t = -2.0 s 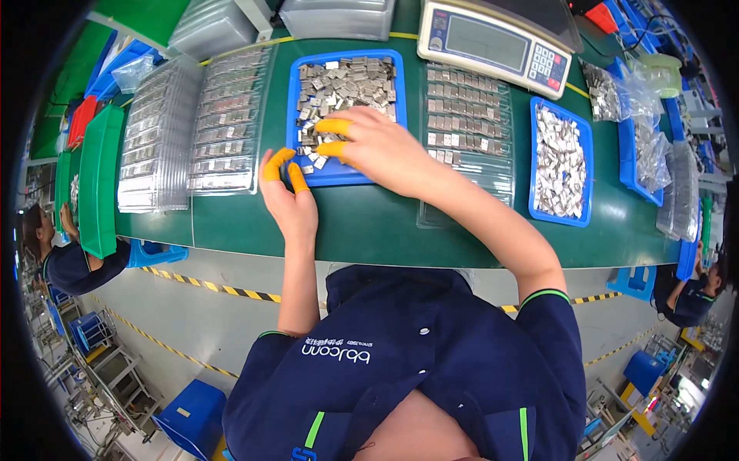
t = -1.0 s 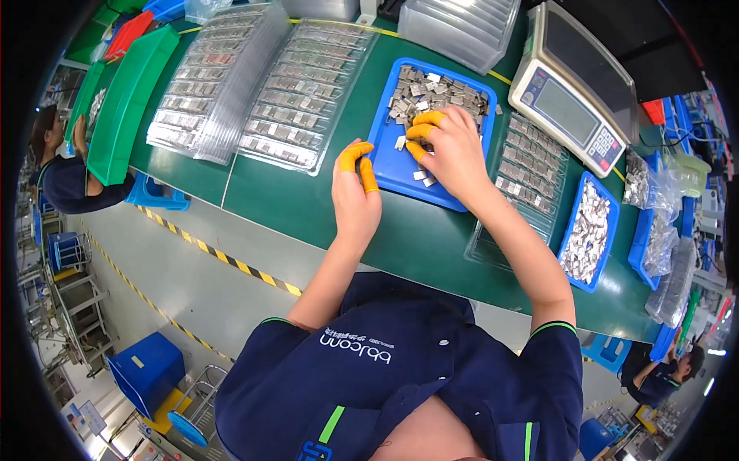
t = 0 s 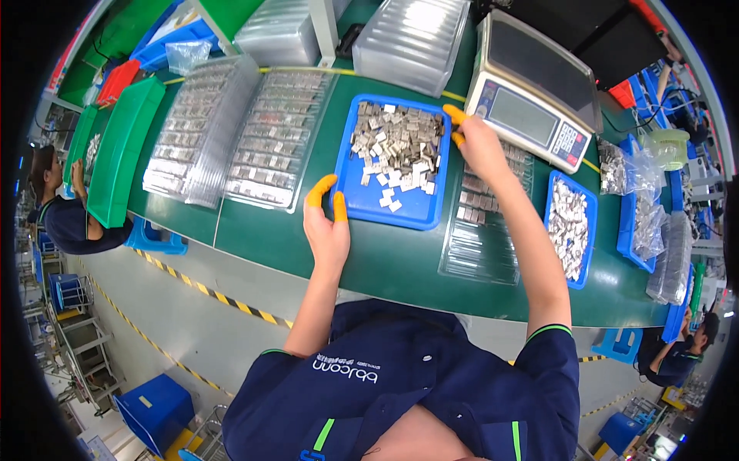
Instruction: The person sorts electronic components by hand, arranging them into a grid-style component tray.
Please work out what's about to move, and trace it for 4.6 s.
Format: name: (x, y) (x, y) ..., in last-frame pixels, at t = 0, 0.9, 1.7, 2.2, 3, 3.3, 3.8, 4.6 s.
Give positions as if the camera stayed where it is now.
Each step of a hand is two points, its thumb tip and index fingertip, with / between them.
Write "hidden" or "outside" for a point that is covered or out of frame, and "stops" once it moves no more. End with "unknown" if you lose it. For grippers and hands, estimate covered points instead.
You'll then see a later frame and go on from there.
small metal connector shell: hidden (439, 217) (478, 221) (485, 223) (501, 234) (497, 237) (507, 267) (484, 240)
small white connector insert: hidden hidden hidden (559, 229) (511, 240) (509, 243) (507, 274) hidden
left hand: (339, 193)/(331, 178) (424, 213)/(440, 216) (471, 227)/(472, 213) (480, 230)/(482, 211) (499, 240)/(499, 220) (493, 242)/(492, 226) (501, 263)/(499, 240) (474, 248)/(478, 240)
right hand: (455, 136)/(451, 115) (442, 231)/(460, 189) (549, 230)/(560, 224) (557, 243)/(564, 241) (516, 253)/(522, 236) (514, 254)/(520, 240) (500, 284)/(507, 256) (491, 259)/(500, 243)

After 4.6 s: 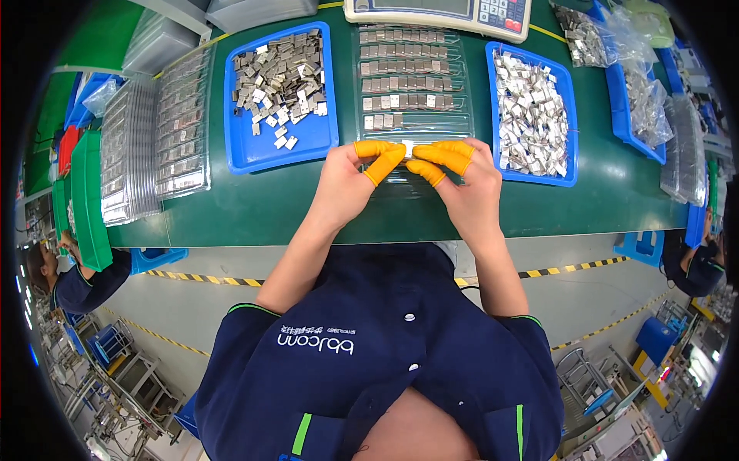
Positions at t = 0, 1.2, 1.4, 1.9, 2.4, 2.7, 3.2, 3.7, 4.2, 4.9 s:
small metal connector shell: (408, 150) (414, 122) (406, 120) stops
small metal connector shell: hidden hidden hidden hidden (282, 137) (287, 132) (407, 125) (420, 134) (412, 134) (420, 139)
small white connector insert: hidden hidden hidden hidden hidden (523, 111) (454, 123) (451, 129) (425, 136) hidden
left hand: (399, 162)/(404, 151) (348, 138)/(356, 124) (297, 147)/(297, 136) (285, 145)/(270, 138) (278, 143)/(270, 134) (282, 143)/(276, 132) (389, 126)/(393, 109) (408, 139)/(413, 122) (408, 147)/(408, 125) (372, 132)/(383, 135)
right hand: (427, 171)/(427, 148) (441, 131)/(437, 119) (434, 129)/(428, 115) (533, 129)/(540, 112) (514, 119)/(519, 97) (525, 124)/(528, 114) (467, 129)/(468, 106) (454, 136)/(455, 116) (436, 145)/(438, 122) (433, 151)/(442, 137)

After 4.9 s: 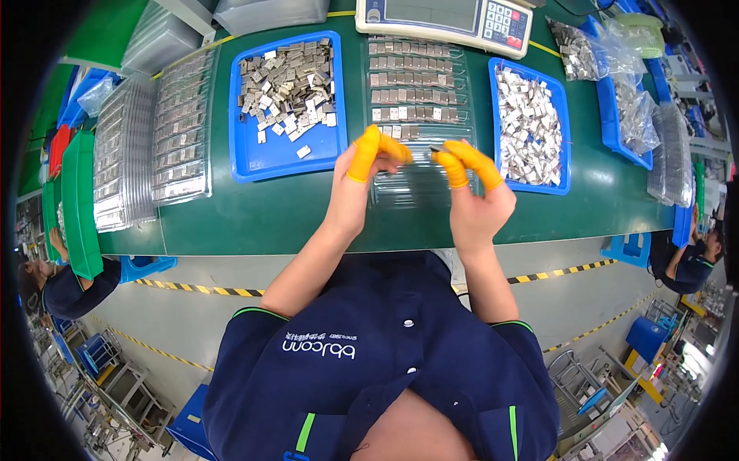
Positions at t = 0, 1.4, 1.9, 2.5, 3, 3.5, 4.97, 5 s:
small metal connector shell: (435, 150) (426, 130) stops
small metal connector shell: (304, 151) (304, 151) (307, 151) (302, 137) (387, 157) (402, 152) (419, 168) (419, 168)
small white connector insert: hidden hidden hidden (525, 138) (395, 156) (419, 156) hidden hidden
left hand: (386, 142)/(395, 144) (222, 143)/(233, 137) (296, 161)/(289, 156) (303, 145)/(296, 141) (398, 164)/(401, 146) (390, 160)/(392, 142) (406, 167)/(407, 170) (408, 168)/(407, 170)
right hand: (443, 161)/(453, 148) (448, 138)/(442, 127) (529, 145)/(535, 130) (534, 147)/(537, 136) (404, 167)/(409, 151) (421, 164)/(426, 142) (429, 174)/(434, 159) (425, 177)/(430, 163)

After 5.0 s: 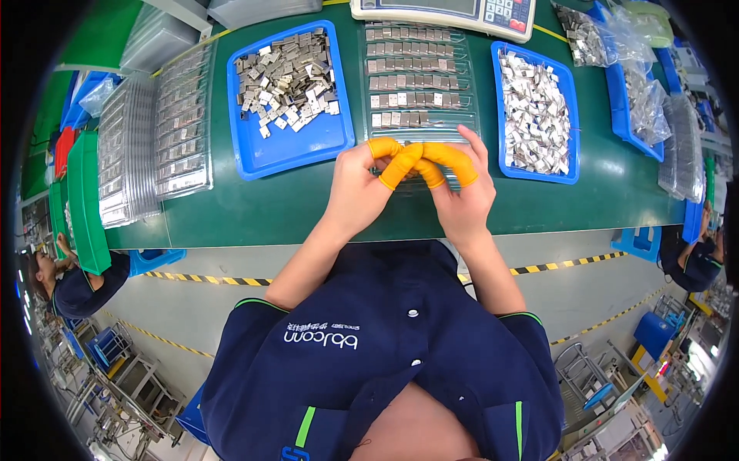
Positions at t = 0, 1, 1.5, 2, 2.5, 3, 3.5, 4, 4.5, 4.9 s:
small metal connector shell: (420, 157) (440, 121) (435, 119) stops
small metal connector shell: hidden hidden hidden hidden hidden (289, 103) (288, 90) (407, 115) (405, 126) (402, 149)
small white connector insert: hidden hidden hidden hidden hidden hidden (532, 102) (415, 107) (417, 125) hidden
left hand: (407, 157)/(407, 158) (400, 155)/(398, 143) (341, 158)/(338, 148) (332, 157)/(332, 146) (291, 116)/(277, 97) (287, 112)/(280, 96) (281, 104)/(278, 85) (393, 125)/(394, 104) (392, 140)/(393, 118) (390, 153)/(396, 123)
right hand: (425, 166)/(429, 151) (464, 136)/(460, 124) (460, 132)/(451, 119) (453, 131)/(450, 118) (526, 121)/(528, 104) (536, 117)/(550, 103) (532, 113)/(537, 100) (430, 120)/(433, 98) (430, 135)/(433, 117) (411, 169)/(407, 137)

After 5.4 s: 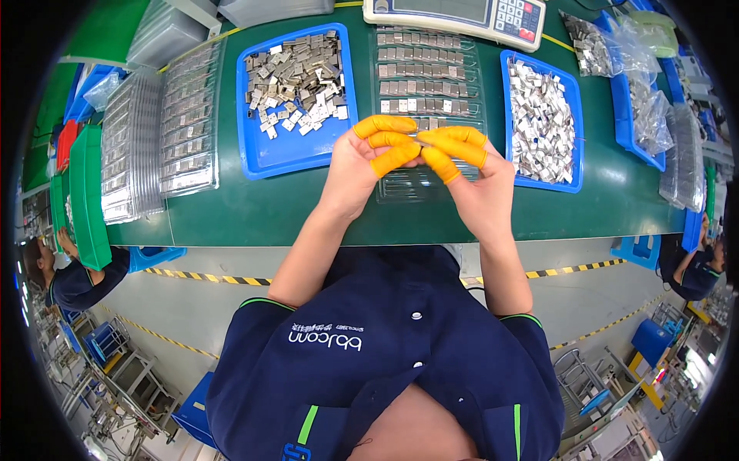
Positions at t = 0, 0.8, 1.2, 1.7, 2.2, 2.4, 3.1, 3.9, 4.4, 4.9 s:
small metal connector shell: (418, 141) (423, 134) (423, 130) (461, 126) (451, 125) stops
small metal connector shell: hidden hidden hidden hidden hidden hidden (282, 120) (365, 120) (414, 154) (433, 197)
small white connector insert: hidden hidden hidden hidden hidden hidden (541, 124) (473, 125) (422, 158) hidden
left hand: (412, 154)/(416, 129) (413, 149)/(411, 143) (417, 144)/(418, 140) (417, 176)/(420, 172) (357, 156)/(359, 151) (304, 133)/(295, 122) (284, 126)/(273, 124) (351, 124)/(354, 108) (399, 159)/(398, 129) (424, 198)/(420, 147)
right hand: (427, 164)/(426, 142) (444, 157)/(446, 128) (446, 155)/(451, 132) (486, 134)/(481, 125) (486, 131)/(485, 116) (534, 137)/(540, 119) (543, 136)/(549, 129) (484, 139)/(489, 121) (424, 167)/(429, 139) (425, 218)/(421, 181)

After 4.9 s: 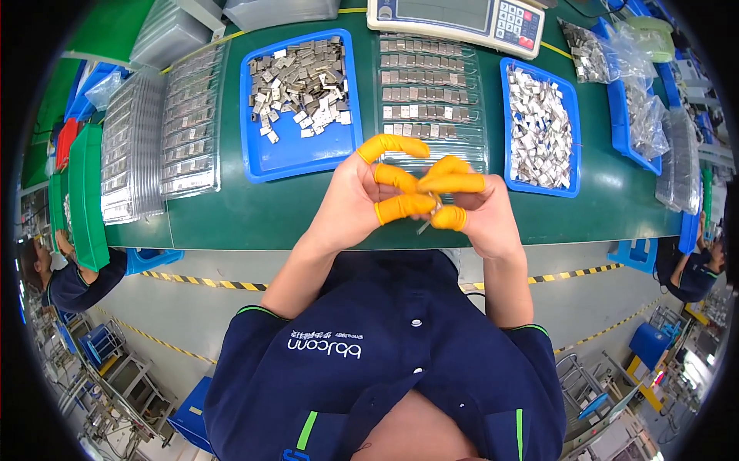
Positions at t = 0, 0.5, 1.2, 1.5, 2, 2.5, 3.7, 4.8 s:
small metal connector shell: (434, 202) (438, 170) (456, 169) (450, 157) (448, 143) (459, 132) stops
small metal connector shell: hidden hidden hidden hidden hidden hidden (267, 143) (325, 136)
small white connector insert: hidden hidden hidden hidden hidden hidden (549, 141) (479, 149)
left hand: (426, 202)/(422, 151) (426, 174)/(427, 165) (447, 176)/(451, 180) (446, 167)/(451, 170) (439, 163)/(444, 153) (364, 171)/(368, 156) (267, 150)/(263, 137) (320, 149)/(317, 134)
right hand: (427, 221)/(423, 185) (449, 184)/(448, 158) (467, 174)/(470, 161) (469, 175)/(473, 160) (469, 156)/(464, 140) (479, 142)/(477, 131) (554, 143)/(558, 141) (486, 158)/(490, 142)

